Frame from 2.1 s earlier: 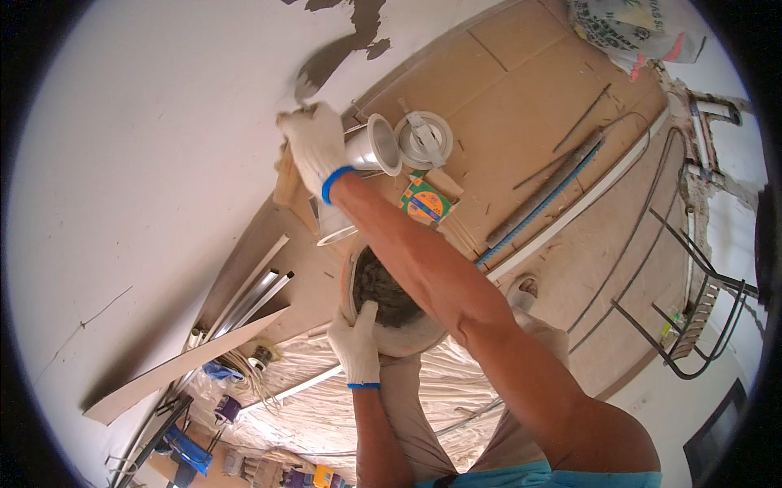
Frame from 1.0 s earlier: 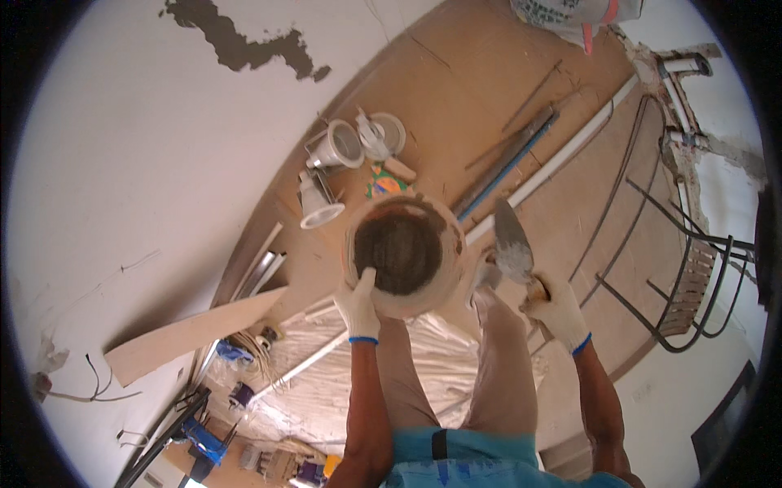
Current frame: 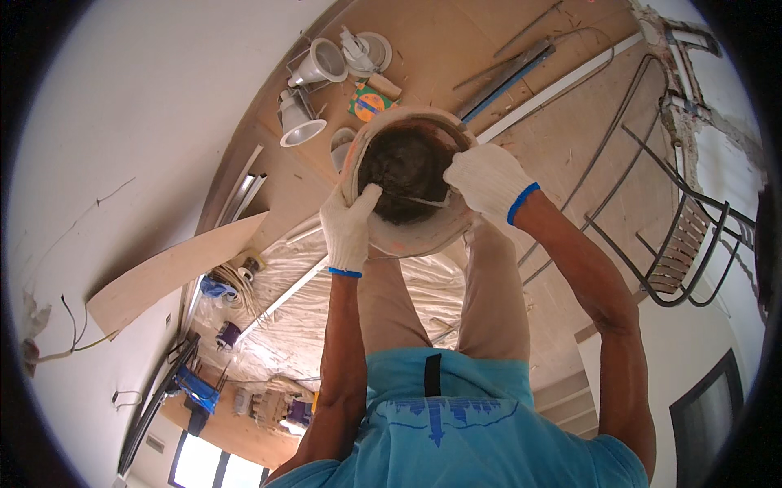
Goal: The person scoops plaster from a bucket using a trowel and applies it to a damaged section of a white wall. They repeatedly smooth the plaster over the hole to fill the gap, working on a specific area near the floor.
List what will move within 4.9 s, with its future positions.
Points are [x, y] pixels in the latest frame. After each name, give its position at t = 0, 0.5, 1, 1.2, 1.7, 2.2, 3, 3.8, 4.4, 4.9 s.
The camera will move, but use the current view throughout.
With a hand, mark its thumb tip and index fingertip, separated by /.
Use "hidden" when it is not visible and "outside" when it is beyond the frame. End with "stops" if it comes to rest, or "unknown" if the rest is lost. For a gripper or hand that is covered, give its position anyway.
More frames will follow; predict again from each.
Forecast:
pointed trowel with wooden handle: [430, 203] [427, 209] [441, 201] [464, 173] [426, 55] [381, 15] [371, 5] [365, 3] outside outside
orange plaster bucket: [411, 181] [418, 184] [402, 181] [383, 177] [406, 178] [398, 175] [388, 165] [381, 162] stops
left hand: [375, 185]/[367, 176] [383, 185]/[375, 180] [360, 187]/[355, 185] [344, 186]/[338, 182] [374, 183]/[368, 175] [382, 175]/[371, 165] [381, 170]/[368, 154] [376, 167]/[365, 152] stops
right hand: [466, 183]/[465, 181] [458, 186]/[454, 182] [491, 205]/[473, 188] [501, 200]/[492, 184] [447, 96]/[438, 86] [393, 42]/[393, 40] [381, 25]/[385, 25] [375, 21]/[378, 23] [345, 3]/[353, 10] [314, 8]/[329, 10]

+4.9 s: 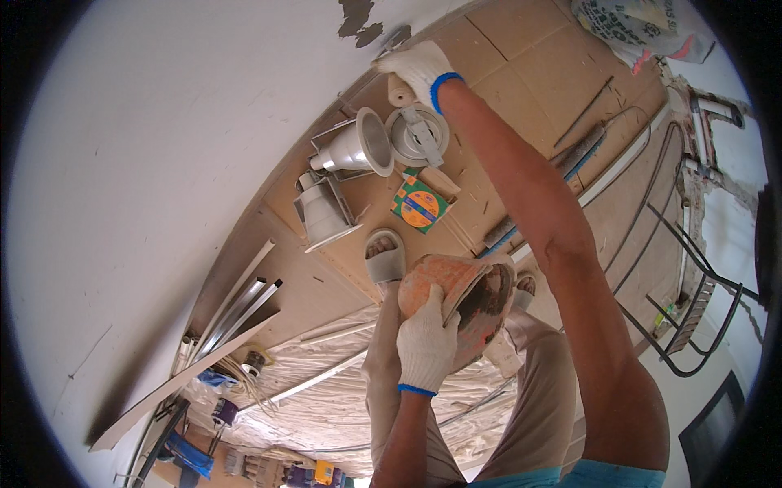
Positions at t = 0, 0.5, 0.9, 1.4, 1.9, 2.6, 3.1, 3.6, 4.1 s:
pointed trowel with wooden handle: [387, 49] [410, 66] [394, 61] [377, 63] [385, 56] [390, 67] [394, 53] [450, 111] [522, 303]
orange plaster bucket: [459, 307] [457, 309] [453, 310] [450, 309] [451, 308] [449, 309] [451, 307] [457, 303] [469, 279]
left hand: [455, 316]/[433, 289] [451, 314]/[432, 289] [450, 318]/[428, 290] [446, 312]/[427, 286] [447, 311]/[428, 284] [448, 317]/[425, 289] [446, 311]/[426, 283] [439, 306]/[417, 288] [434, 298]/[420, 282]
right hand: [366, 67]/[381, 73] [404, 94]/[411, 90] [387, 95]/[398, 83] [365, 97]/[377, 94] [370, 84]/[377, 83] [384, 97]/[389, 89] [384, 79]/[389, 81] [478, 185]/[474, 140] [567, 308]/[556, 290]

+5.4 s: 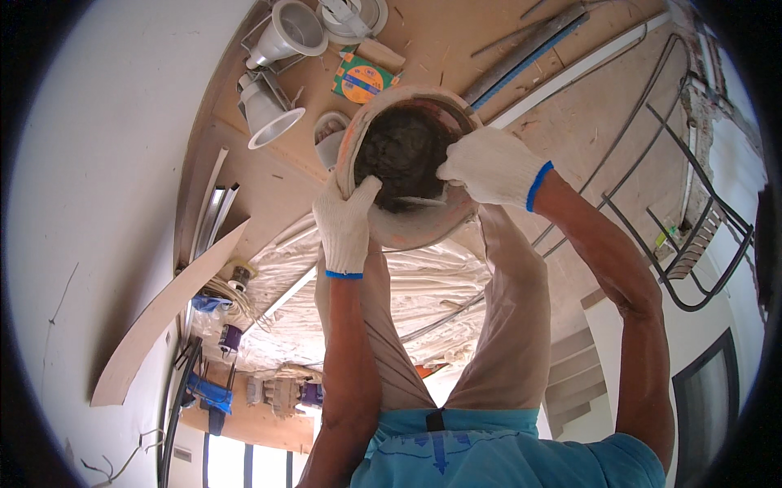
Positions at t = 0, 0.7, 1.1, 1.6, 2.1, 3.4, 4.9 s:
pointed trowel with wooden handle: [429, 200] [482, 115] outside outside outside outside outside
orange plaster bucket: [412, 167] [395, 160] [410, 171] [405, 185] [406, 190] [398, 183] [397, 181]
left hand: [372, 178]/[363, 169] [361, 178]/[349, 167] [380, 182]/[363, 166] [386, 191]/[363, 165] [395, 198]/[372, 169] [391, 195]/[372, 162] [386, 187]/[372, 158]
right hand: [465, 179]/[450, 175] [528, 151]/[506, 121] [437, 31]/[421, 3] outside outside outside outside

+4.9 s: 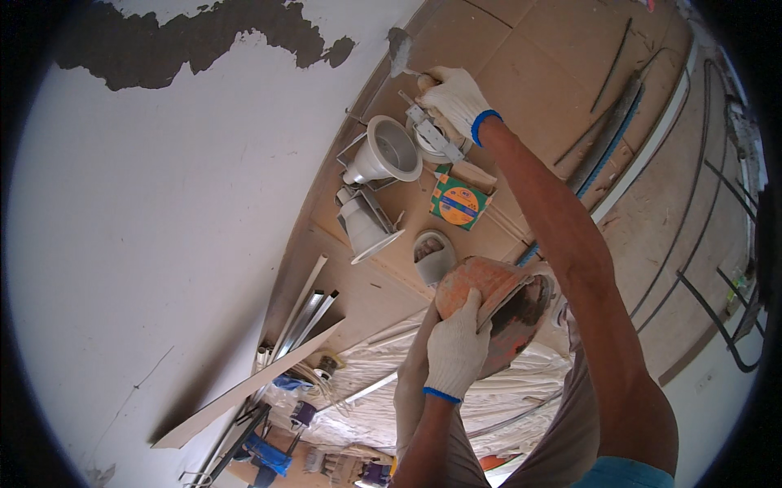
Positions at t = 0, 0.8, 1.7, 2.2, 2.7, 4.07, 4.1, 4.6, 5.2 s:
pointed trowel with wooden handle: [400, 62] [367, 72] [346, 97] [392, 75] [380, 63] [369, 88] [372, 84] [362, 88] [371, 80]
orange plaster bucket: [496, 314] [484, 317] stops
left hand: [486, 320]/[474, 291] [480, 321]/[469, 292] [479, 320]/[473, 311] [481, 323]/[472, 296] [482, 323]/[471, 296] [482, 321]/[474, 304] [481, 321]/[473, 302] [480, 321]/[472, 310] [482, 321]/[475, 301]
right hand: [415, 98]/[423, 87] [365, 116]/[382, 106] [343, 150]/[363, 135] [386, 117]/[398, 107] [369, 107]/[381, 102] [360, 133]/[385, 104] [362, 128]/[387, 99] [357, 128]/[374, 116] [363, 122]/[384, 113]

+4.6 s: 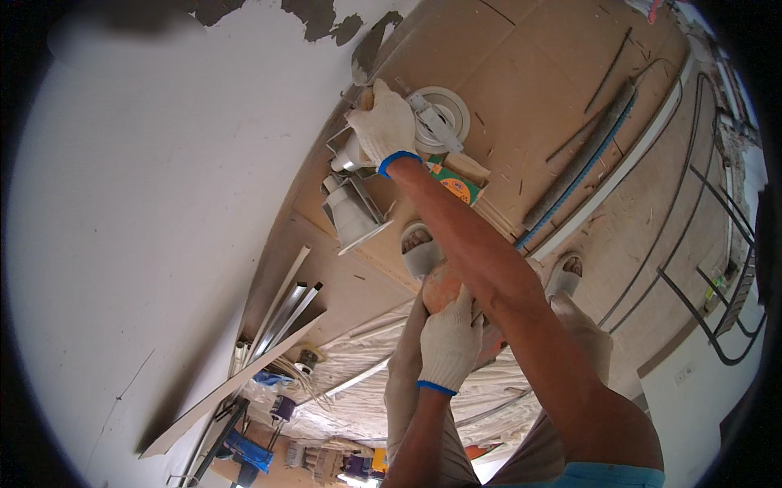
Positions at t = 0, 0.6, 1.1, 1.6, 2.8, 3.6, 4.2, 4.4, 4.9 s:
pointed trowel with wooden handle: [363, 70] [376, 62] [353, 75] [349, 68] [361, 55] [381, 51] [376, 59] [361, 54] [365, 50]
left hand: [477, 314]/[469, 303] [479, 314]/[472, 294] [475, 319]/[468, 303] [476, 317]/[469, 306] [473, 314]/[468, 286] [479, 312]/[471, 286] [478, 313]/[470, 307] [476, 314]/[468, 311] [478, 315]/[469, 317]
right hand: [355, 112]/[373, 100] [364, 105]/[386, 97] [339, 118]/[359, 111] [332, 110]/[353, 107] [349, 92]/[364, 90] [366, 84]/[382, 86] [355, 96]/[371, 94] [340, 90]/[357, 89] [338, 85]/[358, 85]

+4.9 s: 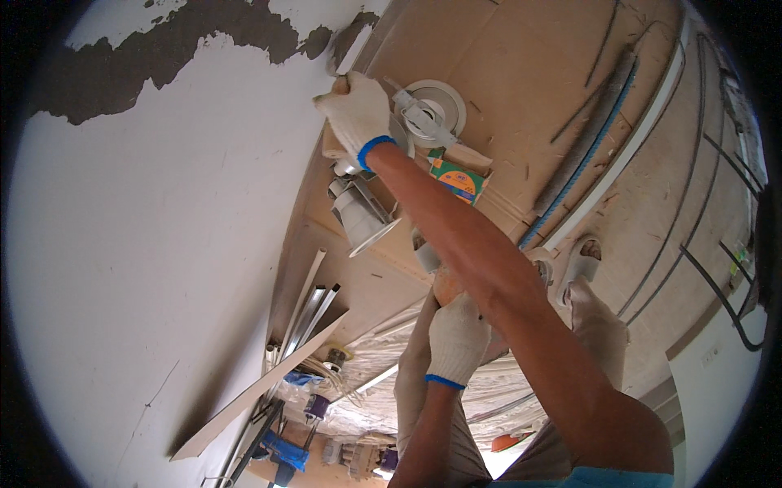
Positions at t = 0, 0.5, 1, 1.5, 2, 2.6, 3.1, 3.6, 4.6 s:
pointed trowel with wooden handle: [336, 63] [354, 67] [333, 97] [309, 111] [345, 98] [352, 67] [333, 69] [349, 71] [265, 114]
orange plaster bucket: [487, 311] [489, 309] [490, 312] [495, 320] [501, 322] [495, 315] [493, 314] [494, 314] [497, 288]
left hand: [484, 310]/[476, 312] [484, 307]/[477, 302] [482, 309]/[476, 313] [484, 310]/[475, 312] [494, 311]/[482, 310] [486, 311]/[481, 310] [488, 314]/[481, 315] [488, 312]/[481, 314] [482, 292]/[474, 275]
right hand: [315, 103]/[337, 98] [342, 106]/[361, 100] [331, 144]/[348, 131] [318, 164]/[339, 151] [345, 159]/[356, 122] [337, 117]/[354, 105] [305, 123]/[324, 108] [329, 116]/[349, 104] [253, 193]/[292, 135]

